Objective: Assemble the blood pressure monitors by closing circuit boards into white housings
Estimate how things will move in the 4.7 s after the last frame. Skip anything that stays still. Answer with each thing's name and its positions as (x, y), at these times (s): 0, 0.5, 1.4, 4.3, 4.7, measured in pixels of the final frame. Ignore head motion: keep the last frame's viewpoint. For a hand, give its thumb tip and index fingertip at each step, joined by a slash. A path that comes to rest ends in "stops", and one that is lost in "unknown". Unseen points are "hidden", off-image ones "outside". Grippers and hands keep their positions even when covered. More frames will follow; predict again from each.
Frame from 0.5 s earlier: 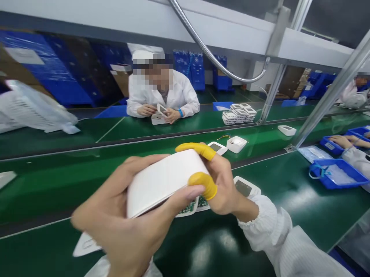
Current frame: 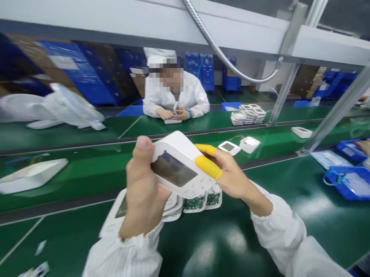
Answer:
assembled white blood pressure monitor: (182, 165) (155, 167) (194, 146) hidden (251, 156)
white display panel with circuit board: (229, 147) (229, 147) (229, 147) hidden outside
white base housing with wires: (250, 144) (250, 144) (250, 144) hidden (198, 263)
left hand: (149, 133)/(169, 141) (82, 138)/(150, 139) (174, 141)/(168, 135) (201, 181)/(205, 178) (138, 273)/(152, 258)
right hand: (191, 161)/(182, 155) (158, 213)/(163, 193) (211, 147)/(205, 145) unknown

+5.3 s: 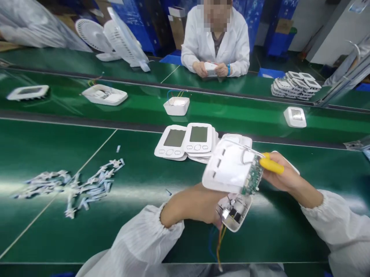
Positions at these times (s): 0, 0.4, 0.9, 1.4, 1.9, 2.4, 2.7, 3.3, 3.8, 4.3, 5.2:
white display panel with circuit board: (233, 167) (226, 164) (207, 185) (150, 205) (206, 199) (226, 234) (218, 223) (204, 208) (211, 201) stops
white base housing with wires: (235, 211) (205, 218) (227, 226) stops
left hand: (230, 215)/(240, 195) (214, 223)/(187, 197) (202, 192)/(195, 179) (149, 208)/(135, 193) (197, 198)/(190, 184) (235, 235)/(224, 221) (214, 221)/(190, 189) (200, 206)/(199, 203) (219, 201)/(222, 197) (217, 201)/(222, 193) (219, 200)/(222, 202)
right hand: (260, 164)/(252, 172) (249, 157)/(242, 164) (240, 190)/(229, 197) (252, 199)/(263, 211) (236, 198)/(232, 208) (224, 195)/(219, 200) (227, 182)/(222, 187) (230, 190)/(225, 186) (228, 203)/(221, 198) (227, 201)/(223, 199) (240, 207)/(229, 210)

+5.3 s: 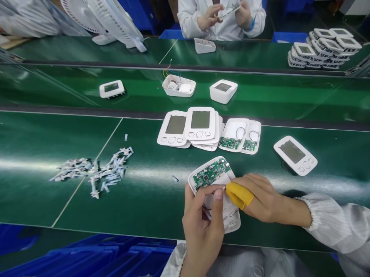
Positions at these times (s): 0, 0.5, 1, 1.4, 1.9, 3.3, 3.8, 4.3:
white display panel with circuit board: (213, 189) (214, 215) (211, 201) (212, 202) (214, 207) (218, 216) stops
left hand: (220, 191)/(224, 190) (205, 198)/(200, 176) (211, 199)/(191, 188) (214, 199)/(198, 184) (216, 201)/(204, 181) (215, 213)/(214, 189) (219, 209)/(220, 196) (222, 216)/(221, 198)
right hand: (238, 194)/(231, 197) (233, 183)/(230, 184) (231, 191)/(227, 190) (231, 191)/(228, 189) (229, 192)/(227, 193) (229, 202)/(222, 206) (228, 207)/(223, 213) (232, 208)/(226, 214)

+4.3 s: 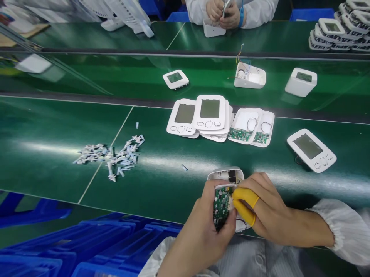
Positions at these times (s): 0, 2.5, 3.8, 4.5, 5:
white display panel with circuit board: (230, 208) (226, 196) (211, 184) (224, 224) (221, 216)
white base housing with wires: (226, 176) (226, 176) (235, 192) (229, 175) (229, 175)
white base housing with wires: (250, 75) (291, 84) (304, 119) stops
left hand: (231, 207)/(231, 190) (223, 186)/(223, 170) (220, 175)/(224, 159) (227, 208)/(233, 206) (227, 208)/(233, 207)
right hand: (242, 200)/(236, 206) (288, 96)/(291, 72) (225, 236)/(220, 234) (233, 200)/(223, 201) (229, 207)/(224, 205)

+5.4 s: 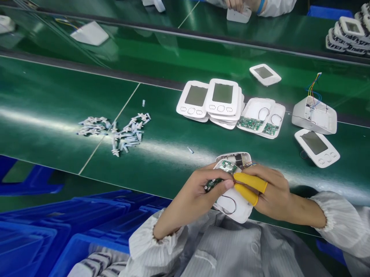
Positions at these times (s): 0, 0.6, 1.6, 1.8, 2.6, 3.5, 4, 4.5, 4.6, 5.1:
white display panel with circuit board: (231, 192) (231, 193) (234, 194) (234, 193) (235, 193) hidden hidden (232, 184) (233, 184) (229, 162)
white display panel with circuit board: (265, 75) (265, 75) (265, 75) (265, 75) (265, 75) (265, 75) (331, 101) (367, 116) (369, 128) (361, 136)
left hand: (234, 183)/(241, 185) (235, 188)/(248, 188) (225, 182)/(225, 162) stops
right hand: (240, 184)/(237, 181) (242, 187)/(239, 192) (242, 187)/(239, 187) (242, 187)/(239, 188) (243, 187)/(241, 189) (281, 144)/(283, 128) unknown

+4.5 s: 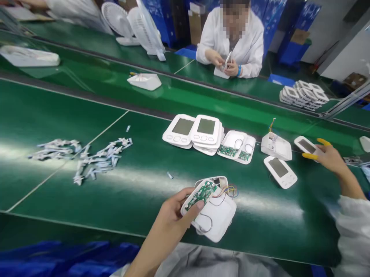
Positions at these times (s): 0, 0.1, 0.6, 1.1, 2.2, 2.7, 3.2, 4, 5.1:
white display panel with circuit board: (209, 209) (210, 209) (207, 186) (217, 185) (218, 204) (216, 205) (217, 205) (218, 198) (216, 195)
white base housing with wires: (217, 185) (217, 185) (217, 185) (211, 211) (202, 193) (206, 202) (206, 201) (206, 197) (205, 196)
white display panel with circuit board: (308, 147) (312, 156) (308, 161) stops
left hand: (207, 199)/(204, 195) (208, 196)/(206, 193) (212, 176)/(209, 176) (215, 185)/(225, 183) (203, 229)/(213, 217) (189, 228)/(203, 200) (187, 224)/(203, 200) (204, 208)/(214, 205) (196, 211)/(207, 214)
right hand: (305, 153)/(311, 150) (307, 160)/(313, 154) (282, 180)/(284, 153) (209, 242)/(220, 200) (222, 227)/(208, 177) (215, 233)/(206, 177) (216, 234)/(206, 178) (219, 224)/(208, 175) (218, 222)/(203, 180)

